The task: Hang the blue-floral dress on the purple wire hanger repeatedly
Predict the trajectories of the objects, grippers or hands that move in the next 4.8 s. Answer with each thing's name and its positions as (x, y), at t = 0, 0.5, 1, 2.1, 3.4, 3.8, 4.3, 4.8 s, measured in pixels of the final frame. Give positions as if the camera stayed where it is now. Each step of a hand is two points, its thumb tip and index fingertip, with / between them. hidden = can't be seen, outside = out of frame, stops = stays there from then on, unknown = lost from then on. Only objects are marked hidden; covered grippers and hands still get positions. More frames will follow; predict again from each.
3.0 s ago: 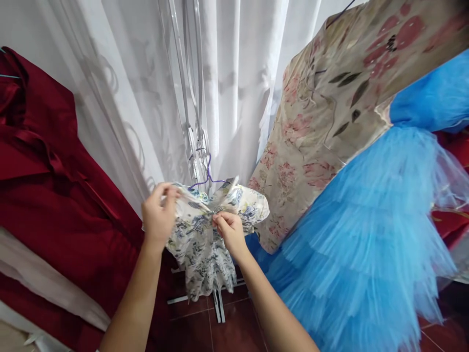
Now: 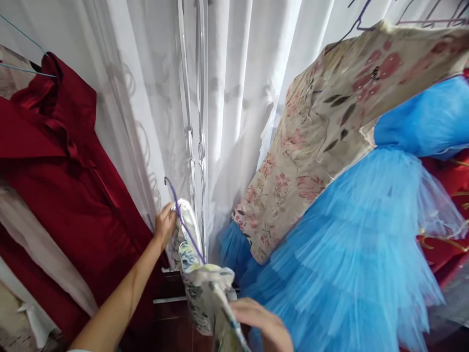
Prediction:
blue-floral white dress: (207, 291) (194, 270) (185, 257) (200, 251) (197, 241) (195, 253) (190, 243) (195, 244)

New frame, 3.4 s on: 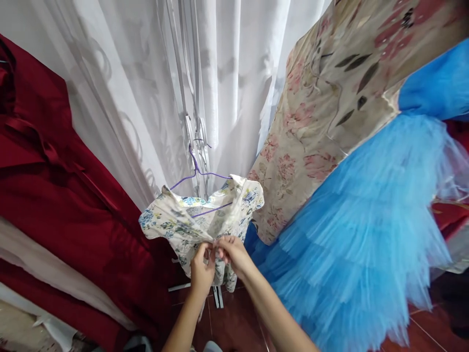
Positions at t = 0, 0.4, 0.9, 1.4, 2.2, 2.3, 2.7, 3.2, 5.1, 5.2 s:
blue-floral white dress: (207, 235) (209, 248) (204, 241) (207, 239) (259, 280) (251, 267) (212, 243) (196, 228) (205, 256) (208, 252)
purple wire hanger: (198, 184) (198, 184) (198, 184) (198, 184) (198, 184) (198, 184) (198, 184) (198, 184) (211, 188) (211, 184)
left hand: (212, 252)/(213, 253) (210, 265)/(211, 268) (198, 187)/(199, 192) unknown
right hand: (213, 239)/(217, 248) (208, 190)/(211, 197) (204, 196)/(210, 202) (209, 237)/(212, 239) (271, 213)/(268, 214) (260, 188)/(259, 191) (224, 181)/(219, 180) (229, 187)/(226, 185) (281, 203)/(274, 205) (285, 201)/(278, 204)

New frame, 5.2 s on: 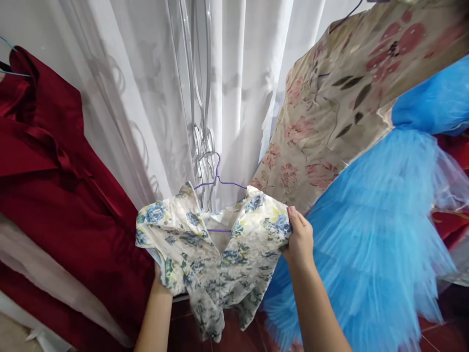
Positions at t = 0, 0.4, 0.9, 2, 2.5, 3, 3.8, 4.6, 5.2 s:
blue-floral white dress: (216, 262) (220, 267) (200, 262) (215, 239) (209, 239) (221, 259) (262, 274) (212, 226) (215, 230)
purple wire hanger: (218, 193) (212, 183) stops
right hand: (292, 210)/(284, 213) (283, 210)/(273, 213) (212, 252)/(214, 258) (217, 193)/(218, 202) (216, 209)/(219, 216) (221, 244)/(223, 249) (269, 206)/(271, 209) (240, 194)/(232, 187) (238, 196)/(232, 188)

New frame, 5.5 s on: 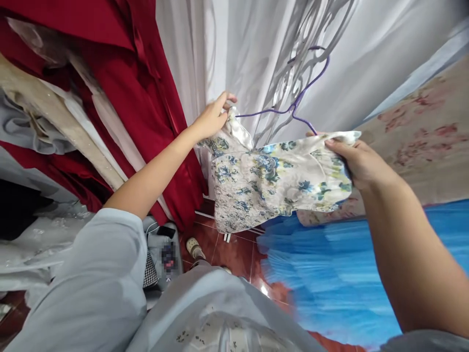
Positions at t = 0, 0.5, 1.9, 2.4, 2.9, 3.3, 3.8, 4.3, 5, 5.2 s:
blue-floral white dress: (267, 181) (287, 173) hidden hidden (248, 204) (252, 196) (256, 183) (269, 180) (271, 160) (264, 168)
purple wire hanger: (289, 115) (289, 115) hidden hidden (277, 111) stops
left hand: (231, 109)/(236, 103) (250, 111)/(246, 113) unknown
right hand: (325, 141)/(313, 135) (431, 121)/(415, 139) (342, 284)/(304, 259) (297, 257)/(277, 246) (271, 199)/(271, 206) (265, 201)/(264, 210) (277, 177)/(273, 185) (303, 126)/(296, 135) (283, 125)/(277, 136) (283, 112)/(276, 128)

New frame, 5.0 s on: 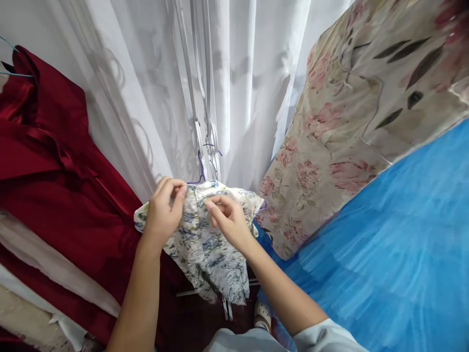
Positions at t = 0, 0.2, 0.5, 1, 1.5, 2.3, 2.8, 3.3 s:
blue-floral white dress: (209, 240) (204, 253) (201, 258) (212, 258) (221, 328) (262, 313) (273, 264) (228, 245)
left hand: (183, 189)/(186, 190) (192, 202)/(194, 202) (183, 200)/(186, 198) (144, 242)/(145, 239) (236, 259)/(231, 257) (255, 291)/(247, 255) (227, 271)/(229, 271) (173, 249)/(171, 252)
right hand: (207, 205)/(209, 211) (200, 200)/(203, 209) (200, 214)/(204, 221) (214, 247)/(217, 258) (223, 301)/(222, 277) (271, 282)/(260, 282) (282, 216)/(279, 216) (239, 192)/(249, 200)

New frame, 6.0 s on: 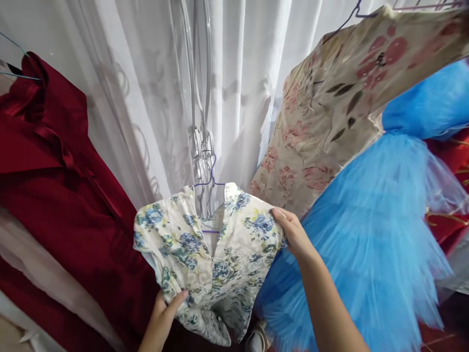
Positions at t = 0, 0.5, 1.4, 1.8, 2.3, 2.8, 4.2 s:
blue-floral white dress: (211, 262) (198, 256) (215, 234) (213, 235) (209, 241) (216, 240) (200, 240)
left hand: (183, 288)/(177, 280) (190, 295)/(191, 285) (220, 260)/(218, 255) (221, 263)/(221, 269) (226, 273)/(227, 277) (212, 238)/(214, 233) (133, 202)/(135, 202)
right hand: (271, 209)/(262, 211) (245, 255)/(242, 263) (220, 259)/(223, 271) (229, 247)/(225, 250) (226, 183)/(227, 192) (214, 202)/(219, 207) (214, 237)/(221, 245)

